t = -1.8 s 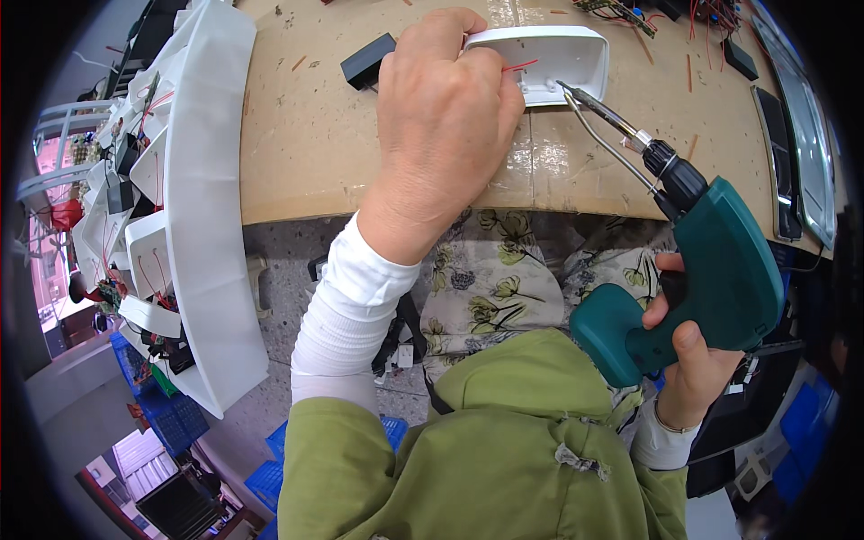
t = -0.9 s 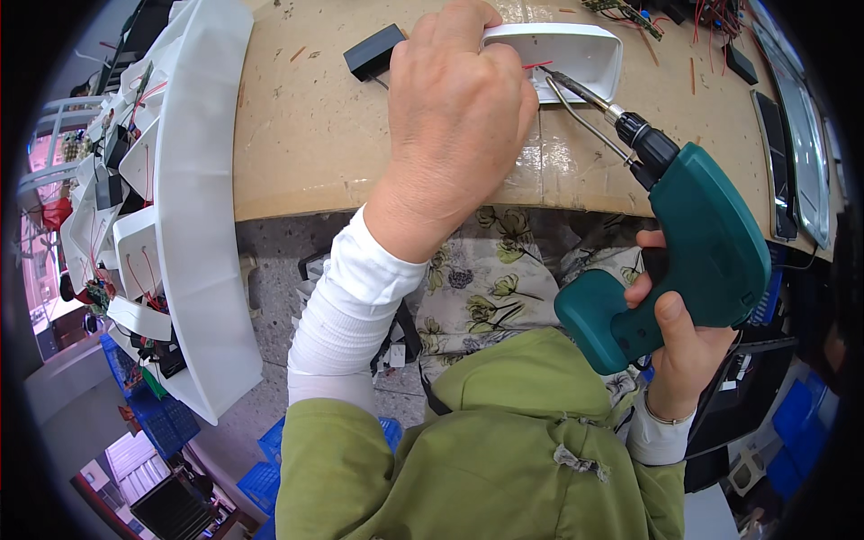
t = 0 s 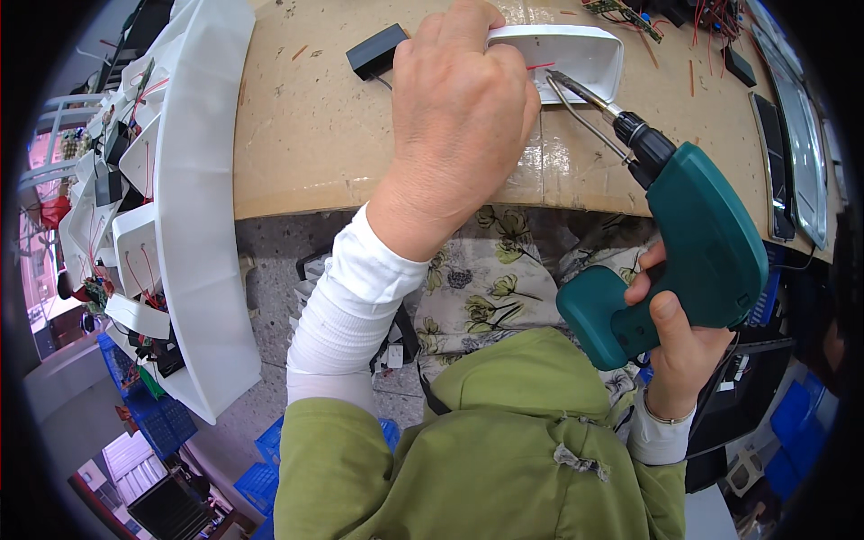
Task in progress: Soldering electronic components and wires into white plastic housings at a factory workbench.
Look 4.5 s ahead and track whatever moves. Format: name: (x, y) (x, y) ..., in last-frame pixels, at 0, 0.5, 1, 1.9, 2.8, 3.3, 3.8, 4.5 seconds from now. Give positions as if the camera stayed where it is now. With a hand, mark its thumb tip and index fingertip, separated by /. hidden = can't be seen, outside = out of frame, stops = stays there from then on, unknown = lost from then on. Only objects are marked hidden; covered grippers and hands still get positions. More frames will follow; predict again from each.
green soldering gun: (701, 234) (698, 232) (698, 230) (700, 235) (709, 253) (714, 262) (722, 282) (714, 266)
left hand: (522, 62)/(507, 54) (539, 66)/(522, 55) (540, 57)/(525, 45) (532, 60)/(517, 52) (534, 63)/(521, 57) (510, 68)/(498, 67) (514, 67)/(516, 37) (521, 62)/(503, 48)

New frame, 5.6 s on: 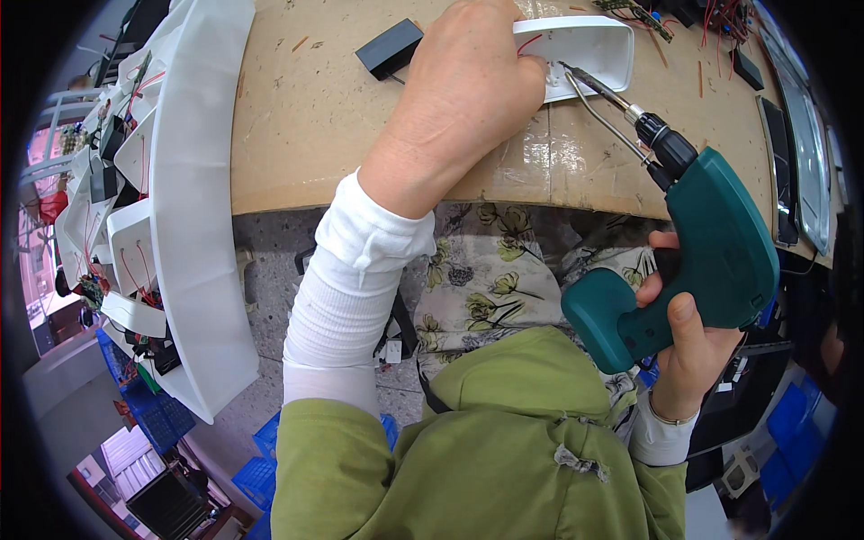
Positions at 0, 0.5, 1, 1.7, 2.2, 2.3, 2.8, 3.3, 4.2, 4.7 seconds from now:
green soldering gun: (711, 239) (708, 235) (715, 246) (725, 261) (735, 284) (734, 284) (736, 284) (736, 285) (737, 287) (733, 276)
black battery with wired circuit board: (387, 49) (388, 47) (390, 47) (393, 48) (371, 53) (371, 53) (390, 45) (367, 54) (404, 32) (400, 36)

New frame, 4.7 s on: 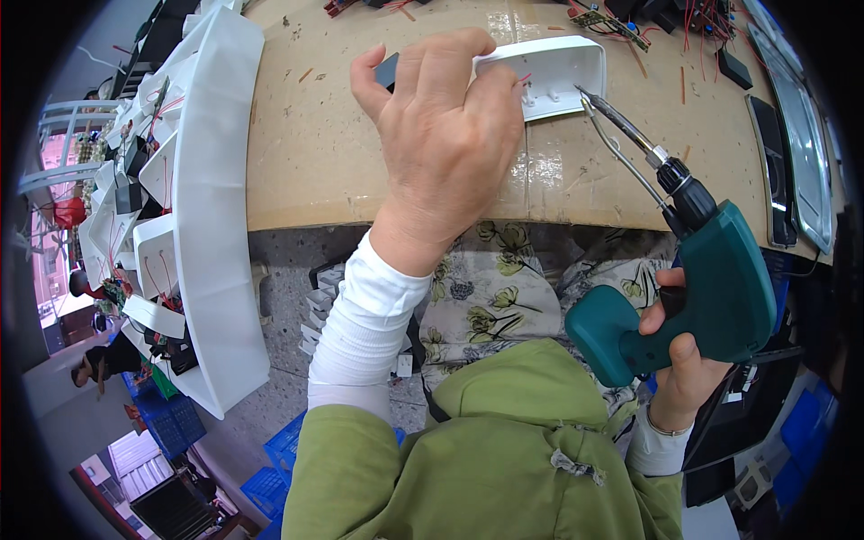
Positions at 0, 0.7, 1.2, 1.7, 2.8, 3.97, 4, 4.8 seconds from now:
green soldering gun: (717, 281) (708, 262) (705, 259) (701, 238) (691, 218) (703, 245) (704, 247) (720, 243)
black battery with wired circuit board: (386, 73) (372, 86) (370, 88) (370, 89) hidden (368, 89) (368, 89) (374, 83)
right hand: (686, 340)/(706, 253) (679, 321)/(697, 234) (675, 316)/(692, 232) (672, 291)/(684, 214) (659, 276)/(671, 210) (673, 302)/(688, 224) (674, 303)/(689, 225) (686, 308)/(703, 222)

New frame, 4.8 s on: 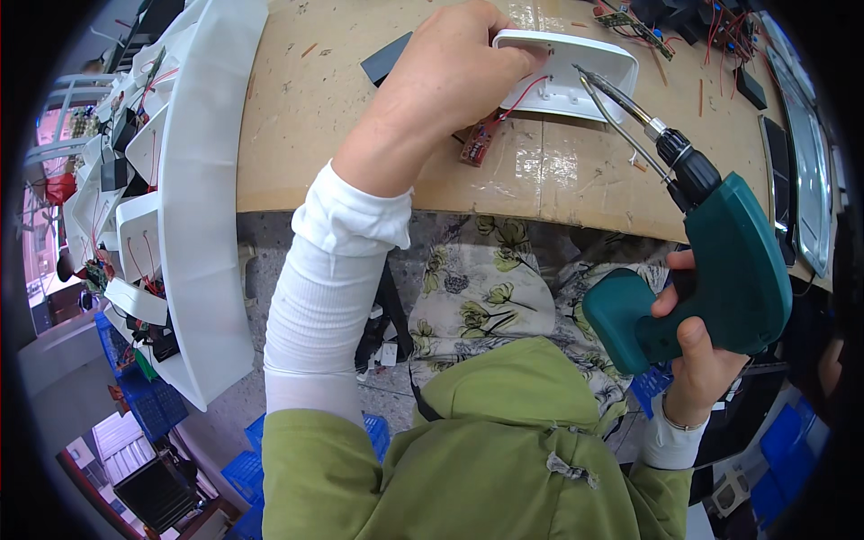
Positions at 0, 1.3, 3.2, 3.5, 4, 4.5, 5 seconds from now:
green soldering gun: (729, 261) (749, 233) (743, 214) (741, 224) (750, 251) (748, 265) (770, 296)
white plastic housing: (564, 76) (590, 68) hidden hidden (588, 67) (585, 67) (574, 76)
black battery with wired circuit board: (385, 61) (496, 113) hidden hidden (497, 114) (496, 117) (485, 130)
left hand: (535, 43)/(518, 48) (565, 53)/(551, 43) unknown
right hand: (693, 322)/(712, 236) (711, 291)/(733, 216) (706, 274)/(723, 206) (706, 281)/(726, 212) (715, 307)/(731, 229) (705, 322)/(732, 242) (737, 355)/(756, 262)

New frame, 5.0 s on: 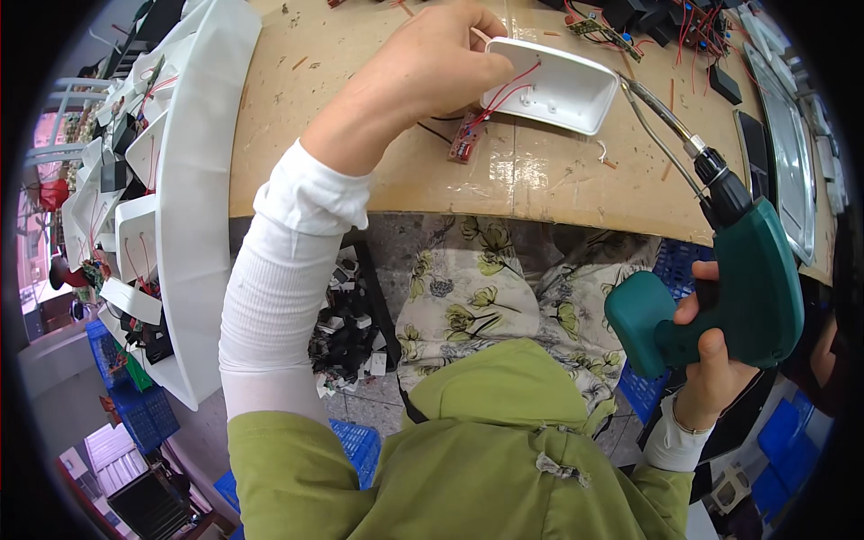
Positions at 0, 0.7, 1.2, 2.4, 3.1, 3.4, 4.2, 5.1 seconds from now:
green soldering gun: (748, 279) (764, 295) (754, 277) (759, 215) (744, 191) (745, 179) (742, 186) (761, 194)
white plastic housing: (548, 85) (503, 23) hidden hidden hidden hidden hidden hidden
black battery with wired circuit board: (466, 138) (455, 107) hidden hidden hidden hidden hidden hidden
left hand: (513, 69)/(502, 61) (482, 45)/(469, 39) unknown
right hand: (717, 337)/(733, 250) (735, 346)/(755, 265) (727, 316)/(740, 251) (761, 253)/(737, 191) (754, 219)/(718, 162) (752, 194)/(728, 153) (748, 200)/(715, 164) (769, 232)/(737, 169)

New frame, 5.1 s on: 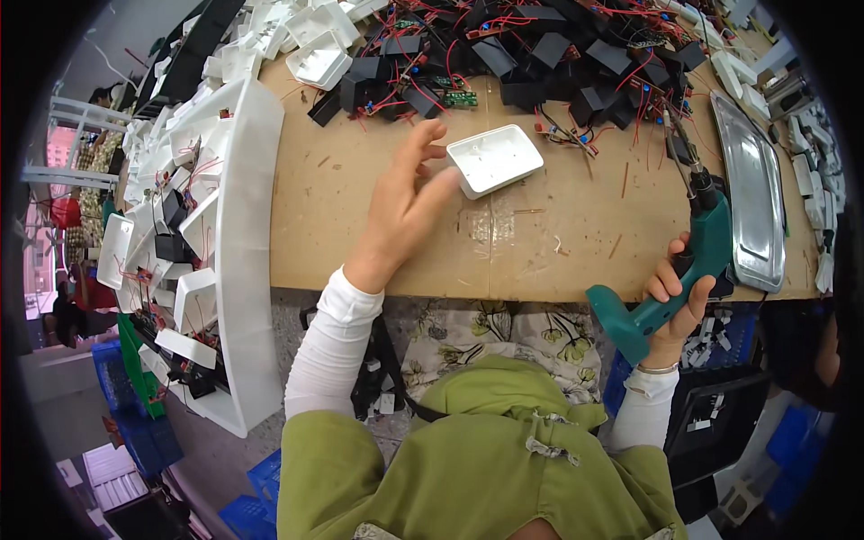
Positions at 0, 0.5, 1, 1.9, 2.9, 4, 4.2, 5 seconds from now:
white plastic housing: (494, 161) (526, 189) stops
white plastic housing: (319, 61) (319, 61) (316, 64) (302, 98) (371, 160) (361, 164) stops
black battery with wired circuit board: (324, 108) (324, 108) (324, 108) (324, 108) (324, 108) (310, 76) (252, 39) (376, 256)
left hand: (457, 182)/(449, 137) (501, 213)/(507, 165) (315, 85)/(302, 68) (284, 108)/(280, 74) (375, 144)/(368, 120) outside (231, 1)/outside (503, 236)/(506, 230)

